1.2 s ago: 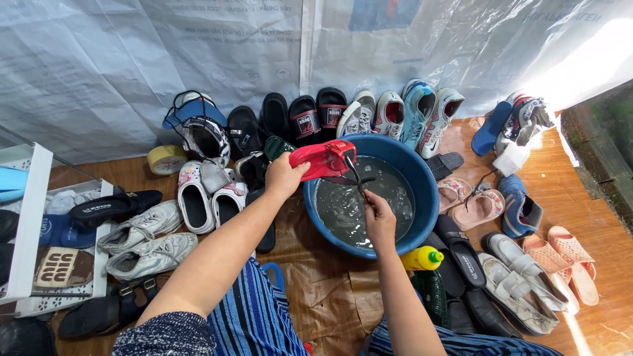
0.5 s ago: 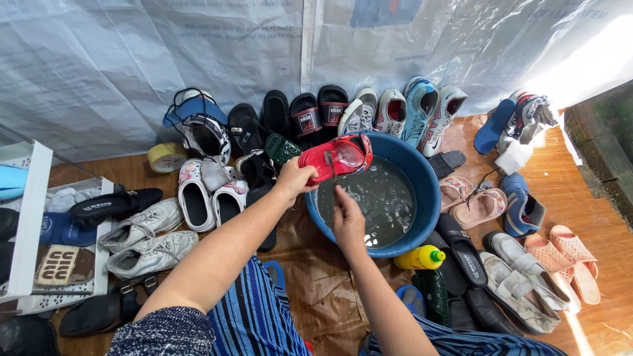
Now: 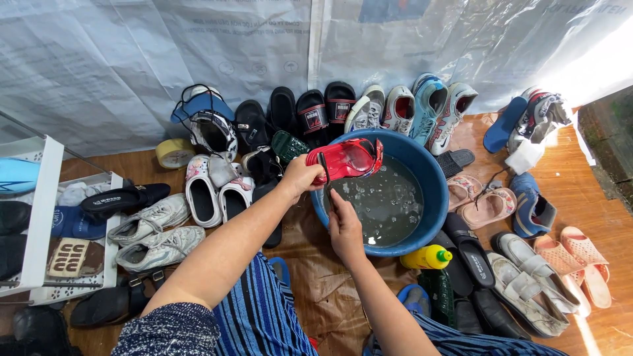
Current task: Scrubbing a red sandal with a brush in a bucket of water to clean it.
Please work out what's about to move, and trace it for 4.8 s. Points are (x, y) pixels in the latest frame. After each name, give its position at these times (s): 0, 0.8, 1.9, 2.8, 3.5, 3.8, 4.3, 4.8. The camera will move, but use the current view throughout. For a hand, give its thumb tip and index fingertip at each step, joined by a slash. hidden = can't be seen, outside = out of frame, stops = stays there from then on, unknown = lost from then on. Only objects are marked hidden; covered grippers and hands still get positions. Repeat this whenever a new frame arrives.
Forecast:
red sandal: (344, 160) (326, 158) (339, 165) (344, 161) (331, 152) (338, 156) (336, 164) (342, 174)
thin dark scrubbing brush: (327, 178) (382, 233) (331, 199) (338, 193) (401, 176) (385, 198) (378, 202) (383, 203)
left hand: (323, 175)/(320, 162) (314, 165)/(306, 161) (325, 181)/(323, 169) (329, 180)/(329, 161) (314, 160)/(308, 155) (312, 151)/(307, 144) (310, 151)/(308, 145) (315, 156)/(314, 151)
right hand: (333, 212)/(332, 189) (390, 238)/(386, 238) (325, 212)/(333, 201) (334, 204)/(339, 198) (398, 198)/(401, 188) (394, 219)/(390, 201) (383, 216)/(380, 198) (384, 215)/(382, 196)

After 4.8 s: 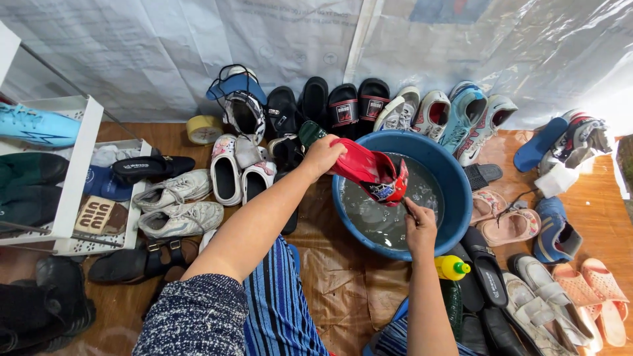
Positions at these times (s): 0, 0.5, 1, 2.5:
red sandal: (370, 170) (368, 152) (367, 159) (370, 172)
thin dark scrubbing brush: (407, 205) (401, 199) (415, 195) (368, 197)
left hand: (346, 149)/(345, 144) (341, 138)/(338, 132) (340, 140)/(335, 138) (362, 178)/(361, 165)
right hand: (406, 217)/(407, 198) (405, 218)/(407, 199) (419, 221)/(420, 205) (363, 213)/(365, 206)

